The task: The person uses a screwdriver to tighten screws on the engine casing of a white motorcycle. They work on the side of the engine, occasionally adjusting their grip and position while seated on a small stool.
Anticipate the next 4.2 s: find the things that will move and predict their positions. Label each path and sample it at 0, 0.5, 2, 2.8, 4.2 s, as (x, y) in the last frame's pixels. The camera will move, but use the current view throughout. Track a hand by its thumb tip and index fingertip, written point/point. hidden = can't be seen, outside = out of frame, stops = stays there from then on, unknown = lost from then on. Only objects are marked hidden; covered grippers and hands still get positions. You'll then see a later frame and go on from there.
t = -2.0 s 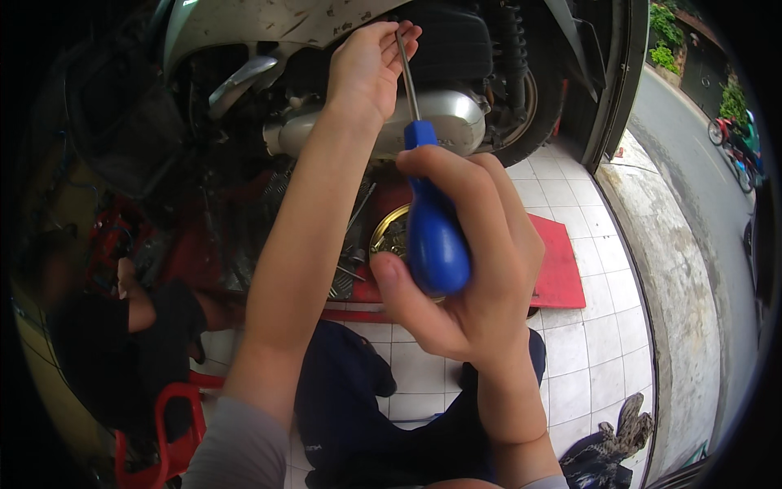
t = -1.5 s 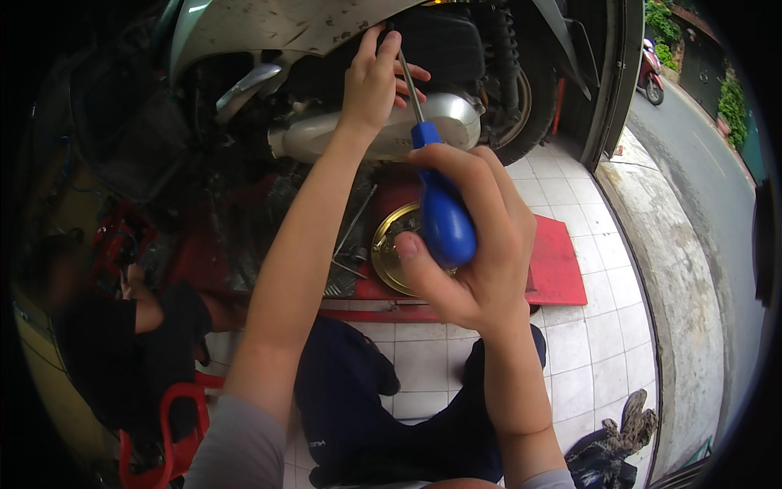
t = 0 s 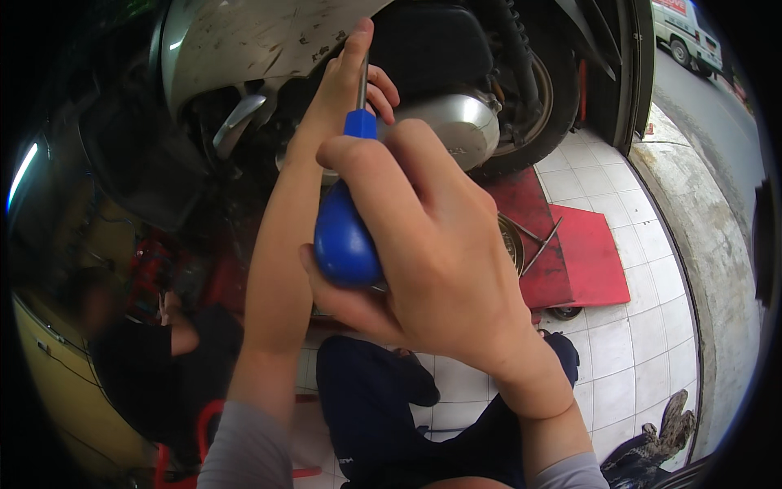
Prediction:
blue-handled screwdriver: (360, 126) (319, 140) (369, 133) (424, 138) (409, 150)
left hand: (369, 28)/(387, 90) (337, 26)/(384, 72) (339, 32)/(378, 58) (394, 19)/(396, 50) (390, 20)/(395, 41)
right hand: (331, 258)/(335, 158) (301, 256)/(324, 176) (378, 269)/(375, 170) (417, 249)/(406, 167) (371, 248)/(382, 155)

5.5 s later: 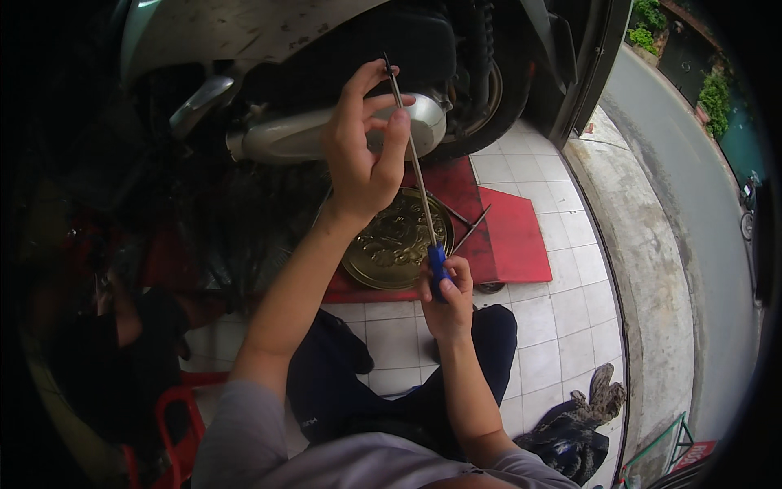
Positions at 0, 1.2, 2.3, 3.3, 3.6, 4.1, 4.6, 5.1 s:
blue-handled screwdriver: (433, 238) (449, 240) (470, 207) (431, 184) (370, 177) (320, 159) (326, 151) (378, 127)
left hand: (400, 110)/(380, 63) (393, 40)/(330, 22) (377, 58)/(346, 18) (364, 67)/(386, 78) (346, 74)/(369, 89) (331, 63)/(350, 76) (340, 49)/(358, 61) (359, 39)/(372, 55)
right hand: (447, 286)/(443, 257) (460, 286)/(455, 249) (482, 244)/(481, 202) (443, 230)/(449, 184) (370, 249)/(406, 179) (290, 273)/(353, 161) (294, 249)/(363, 140) (371, 237)/(414, 196)

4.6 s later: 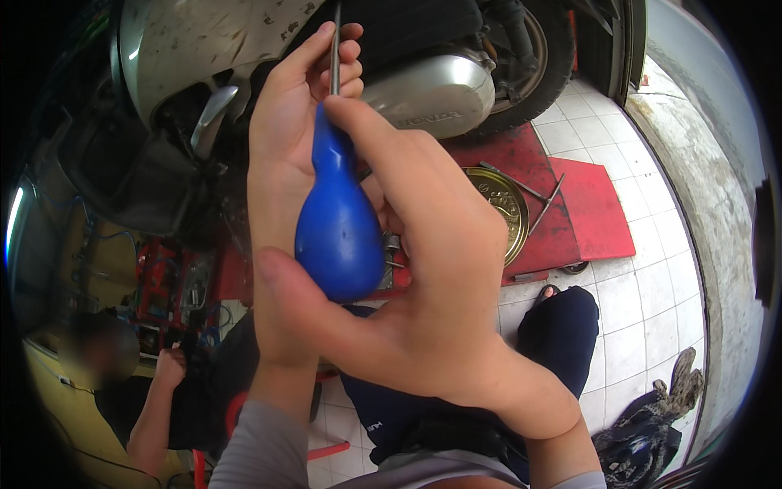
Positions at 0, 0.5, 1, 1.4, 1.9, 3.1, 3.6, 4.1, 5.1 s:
blue-handled screwdriver: (331, 134) (383, 91) (415, 75) (406, 39) (370, 8) (460, 12) outside outside (378, 8)
left hand: (327, 24)/(356, 32) (348, 9)/(371, 22) (372, 19)/(398, 22) (380, 25)/outside (324, 23)/outside outside outside outside outside
right hand: (298, 259)/(352, 106) (385, 233)/(414, 163) (423, 180)/(413, 124) (425, 126)/(438, 28) outside/(581, 106) outside/(618, 66) outside unknown

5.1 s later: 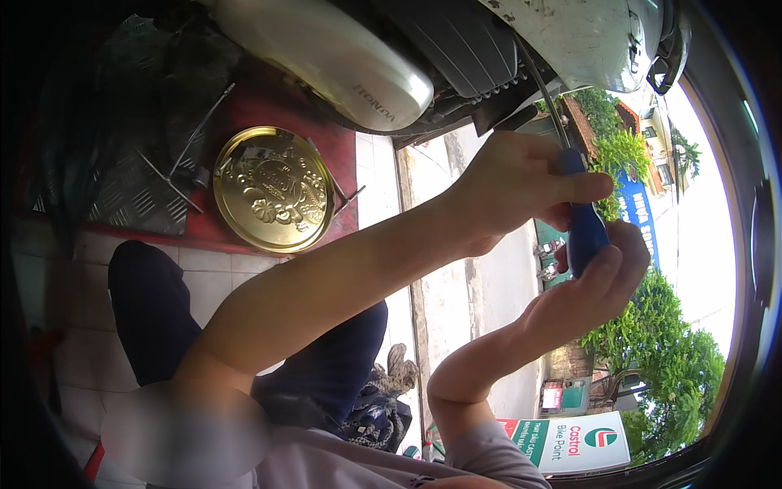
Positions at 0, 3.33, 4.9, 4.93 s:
blue-handled screwdriver: (573, 165) (576, 195) (558, 113) (560, 114)
right hand: (617, 236)/(605, 234) (515, 252)/(574, 230) (463, 85)/(463, 80) (463, 85)/(463, 79)

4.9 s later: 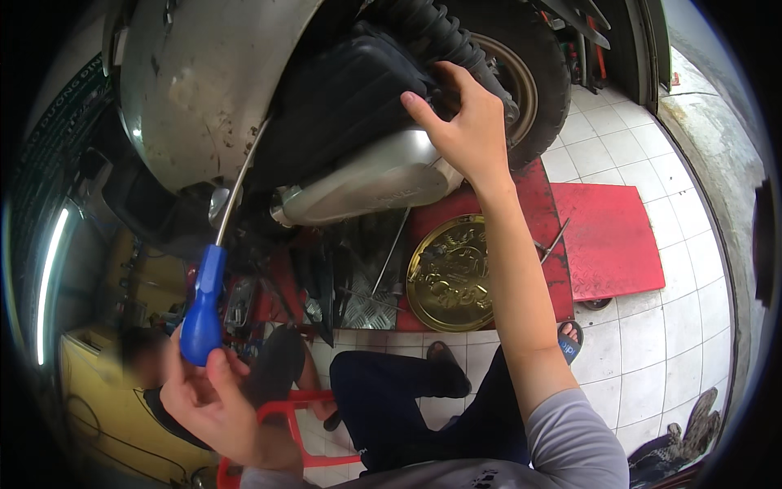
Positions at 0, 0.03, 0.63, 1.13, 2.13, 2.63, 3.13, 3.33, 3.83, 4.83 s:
blue-handled screwdriver: (213, 259) (212, 260) (218, 259) (210, 250) (217, 257) (230, 254) (212, 256) (212, 256) (216, 254) (251, 278)
left hand: (210, 344)/(195, 318) (211, 345)/(189, 318) (177, 333)/(177, 293) (196, 321)/(157, 299) (217, 331)/(151, 312) (245, 343)/(216, 345) (178, 353)/(178, 297) (192, 322)/(181, 296) (222, 325)/(179, 307) (291, 350)/(216, 338)
right hand: (409, 100)/(441, 69) (408, 101)/(440, 70) (411, 99)/(442, 73) (413, 97)/(441, 72) (415, 97)/(441, 71) (415, 100)/(438, 67) (416, 101)/(435, 69) (416, 101)/(435, 69) (315, 186)/(295, 154) (259, 265)/(234, 241)

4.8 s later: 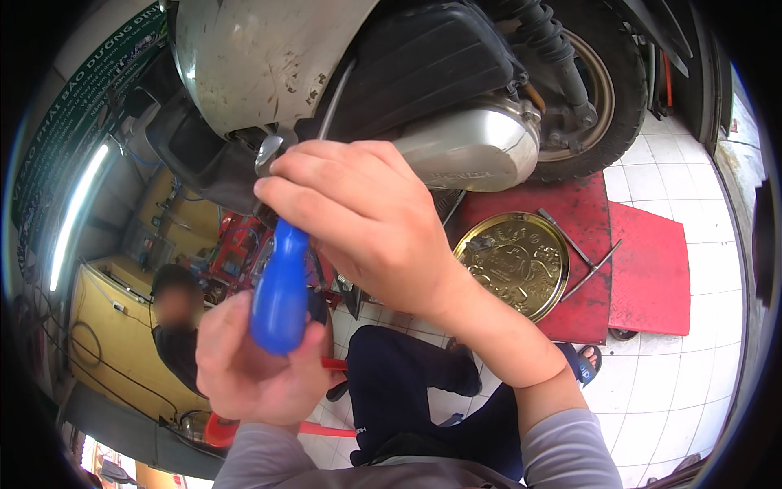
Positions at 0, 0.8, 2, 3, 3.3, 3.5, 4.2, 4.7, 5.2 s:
blue-handled screwdriver: (291, 236) (271, 244) (254, 230) (265, 197) (281, 189) (280, 185) (285, 183) (266, 190) (282, 190)
left hand: (321, 323)/(238, 297) (295, 313)/(222, 299) (294, 303)/(286, 314) (281, 324)/(232, 282) (277, 329)/(249, 301) (285, 329)/(253, 304) (294, 332)/(253, 291) (246, 328)/(221, 295) (257, 337)/(214, 293)
right hand: (302, 223)/(279, 192) (293, 242)/(271, 216) (524, 107)/(544, 99) (299, 220)/(274, 195) (317, 193)/(297, 201) (311, 199)/(282, 182) (303, 185)/(292, 182) (314, 180)/(281, 165) (324, 182)/(306, 165)

